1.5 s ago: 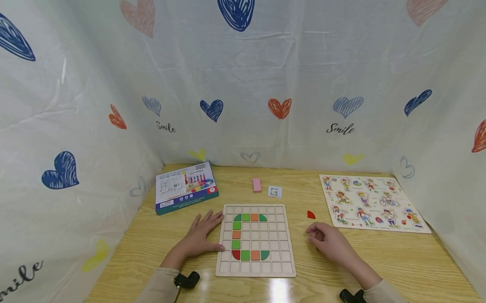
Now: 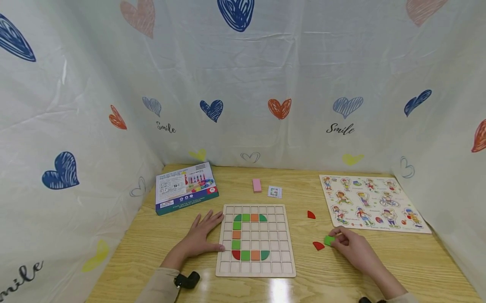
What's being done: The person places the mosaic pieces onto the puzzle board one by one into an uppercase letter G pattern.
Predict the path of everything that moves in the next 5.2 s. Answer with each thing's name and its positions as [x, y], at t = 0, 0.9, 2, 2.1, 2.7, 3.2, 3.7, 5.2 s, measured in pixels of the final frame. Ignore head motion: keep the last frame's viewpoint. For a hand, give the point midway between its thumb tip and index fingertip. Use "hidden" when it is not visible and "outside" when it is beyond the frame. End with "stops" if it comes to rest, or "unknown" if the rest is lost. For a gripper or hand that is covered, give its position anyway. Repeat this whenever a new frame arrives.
green square mosaic tile: [329, 241] [298, 237] [264, 245] stops
right hand: [330, 243] [298, 237] [262, 248] [261, 248] [266, 244] [292, 234] [309, 220] [307, 221]

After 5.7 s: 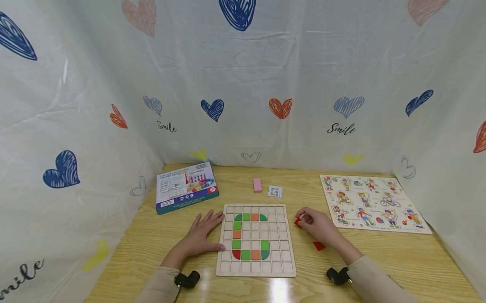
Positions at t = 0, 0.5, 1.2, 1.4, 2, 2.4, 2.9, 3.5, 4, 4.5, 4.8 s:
red quarter-circle mosaic tile: [298, 222] [276, 228] [264, 233] stops
red quarter-circle mosaic tile: [319, 246] [319, 246] [319, 246] [319, 246] [319, 246] [319, 246] [319, 246] [319, 246] [317, 243] [315, 240] [312, 236]
right hand: [296, 222] [274, 228] [260, 233] [261, 235] [260, 237] [265, 234] [290, 232] [313, 239] [315, 248] [313, 244] [309, 240]

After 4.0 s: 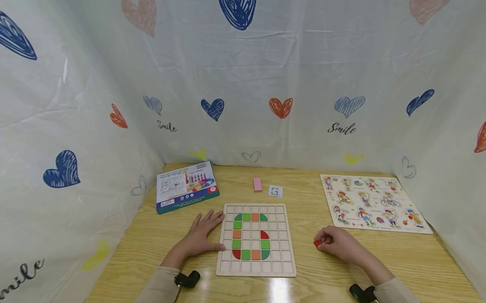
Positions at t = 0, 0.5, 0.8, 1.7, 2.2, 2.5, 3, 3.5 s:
red quarter-circle mosaic tile: [317, 243] [315, 240] [312, 236] [292, 226] [270, 228] [259, 232] [255, 235] hidden
right hand: [316, 248] [313, 244] [309, 240] [290, 228] [269, 230] [258, 233] [252, 239] unknown

